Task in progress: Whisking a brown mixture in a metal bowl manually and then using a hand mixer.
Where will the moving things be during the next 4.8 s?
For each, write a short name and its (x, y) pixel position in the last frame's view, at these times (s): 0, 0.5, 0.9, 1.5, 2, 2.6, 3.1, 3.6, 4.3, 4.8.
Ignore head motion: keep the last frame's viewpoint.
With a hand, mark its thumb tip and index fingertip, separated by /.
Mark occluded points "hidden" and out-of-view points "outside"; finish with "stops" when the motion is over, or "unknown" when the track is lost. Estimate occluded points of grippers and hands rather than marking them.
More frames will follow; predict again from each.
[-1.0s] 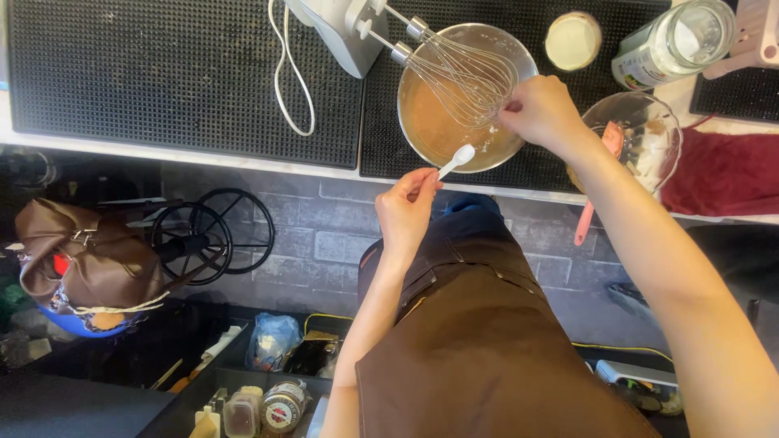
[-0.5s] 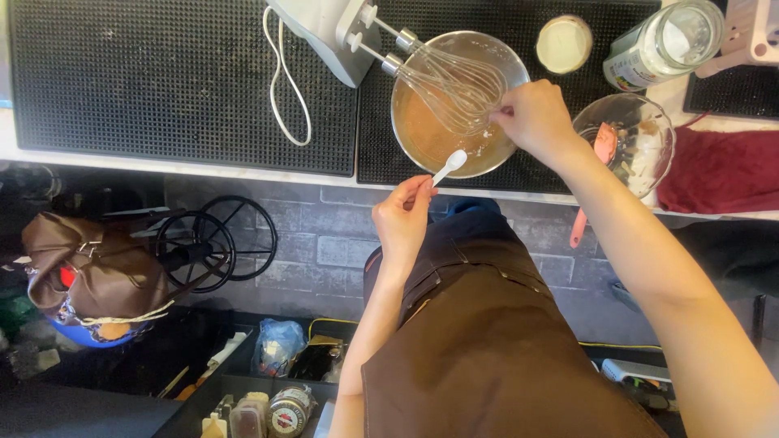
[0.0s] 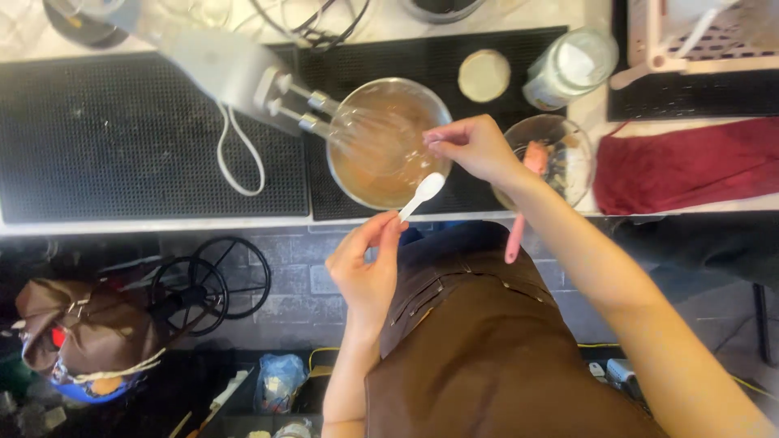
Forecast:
white electric hand mixer: (229, 71) (229, 71) (229, 71) (229, 71) (229, 71) (226, 50) (145, 64) (181, 53) (228, 43) (268, 40)
left hand: (393, 217)/(390, 208) (545, 116)/(533, 119) (568, 138)/(563, 132) (314, 235)/(313, 222) (149, 113)/(136, 90) (232, 50)/(232, 29) (172, 87)/(159, 62) (207, 159)/(214, 28) (175, 106)/(291, 93) (192, 123)/(295, 108)
right hand: (434, 147)/(428, 138) (601, 172)/(588, 157) (611, 186)/(597, 170) (474, 187)/(483, 167) (399, 176)/(404, 173) (403, 195)/(415, 182) (427, 188)/(439, 178) (428, 185)/(436, 174) (447, 161)/(430, 141) (456, 169)/(433, 142)

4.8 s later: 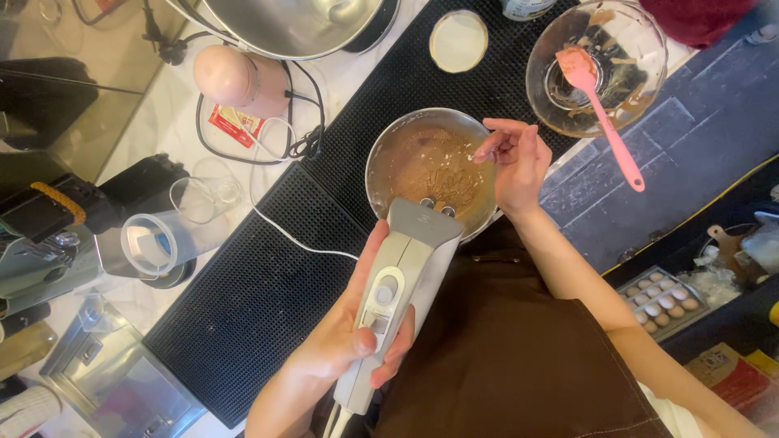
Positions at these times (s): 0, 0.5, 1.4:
white electric hand mixer: (399, 292) (401, 281) (394, 261)
left hand: (360, 333)/(383, 225) (371, 321)/(383, 213) (356, 286)/(359, 181)

